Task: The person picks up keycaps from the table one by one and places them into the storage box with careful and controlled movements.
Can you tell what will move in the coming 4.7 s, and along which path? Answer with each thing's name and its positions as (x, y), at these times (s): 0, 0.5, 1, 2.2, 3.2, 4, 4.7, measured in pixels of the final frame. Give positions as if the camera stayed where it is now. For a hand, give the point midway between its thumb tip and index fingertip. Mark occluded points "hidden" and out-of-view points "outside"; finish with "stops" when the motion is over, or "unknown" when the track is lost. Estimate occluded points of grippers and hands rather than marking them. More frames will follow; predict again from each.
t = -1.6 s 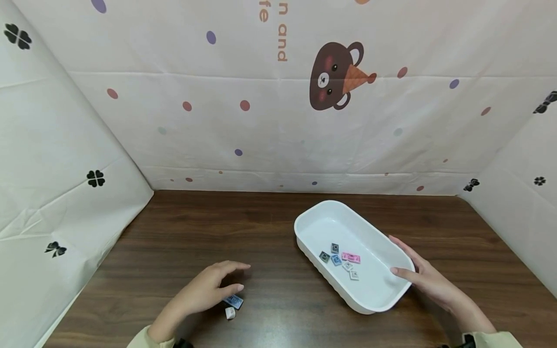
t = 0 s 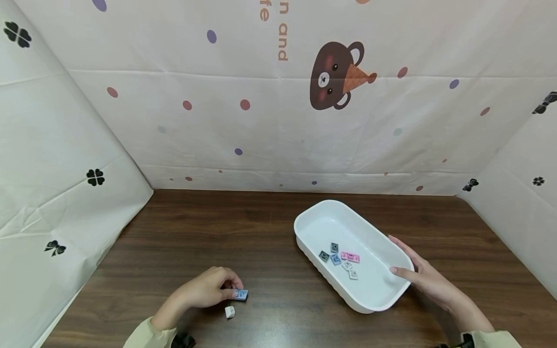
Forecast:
long blue keycap: (239, 295) (244, 288) (257, 279) (303, 255) (328, 245) (345, 247) (336, 275)
left hand: (240, 296) (245, 290) (258, 281) (305, 256) (330, 246) (351, 250) (356, 259)

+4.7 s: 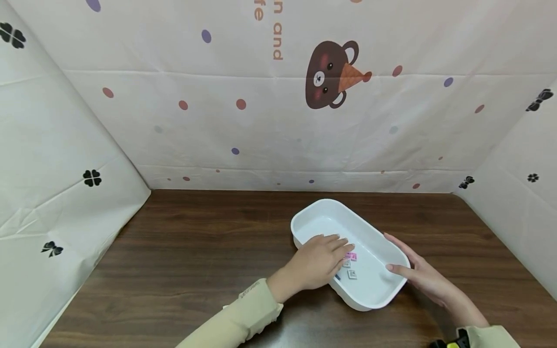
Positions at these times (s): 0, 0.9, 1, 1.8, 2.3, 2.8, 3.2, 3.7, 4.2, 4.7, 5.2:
small white keycap: (228, 312) (228, 312) (228, 312) (228, 312) (228, 312) (228, 312) (228, 312) (228, 312) (228, 311) (229, 311) (235, 303)
left hand: (353, 257) (339, 267) (336, 268) unknown

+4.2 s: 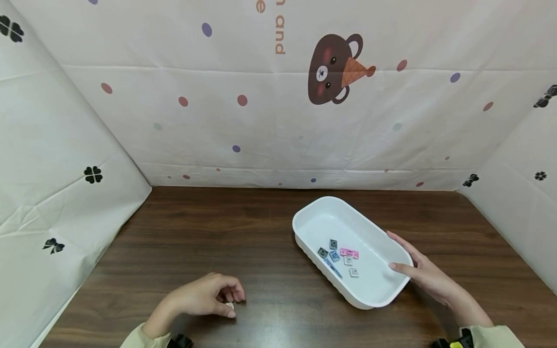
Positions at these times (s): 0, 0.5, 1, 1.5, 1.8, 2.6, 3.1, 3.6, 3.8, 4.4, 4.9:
small white keycap: (230, 307) (231, 308) (237, 300) (249, 287) (256, 281) (275, 274) (284, 269) (295, 259) (300, 254) (320, 246) (333, 246)
left hand: (239, 313) (236, 315) (240, 308) (253, 294) (260, 289) (282, 280) (291, 274) (302, 264) (307, 258) (327, 249) (340, 249)

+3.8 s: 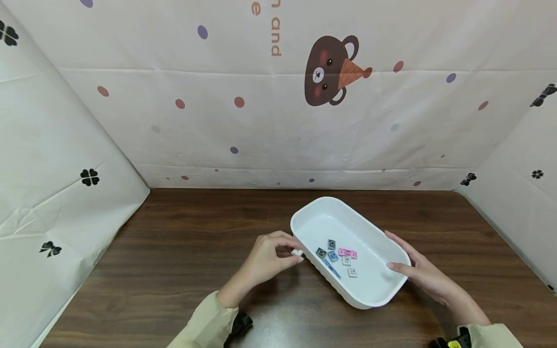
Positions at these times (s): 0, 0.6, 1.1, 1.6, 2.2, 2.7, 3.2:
small white keycap: (297, 252) (317, 244) (330, 244) hidden hidden hidden hidden
left hand: (304, 257) (324, 248) (337, 247) (351, 250) (351, 248) (335, 242) (316, 237)
right hand: (392, 250) (392, 251) (392, 251) (392, 251) (392, 250) (393, 242) (387, 237)

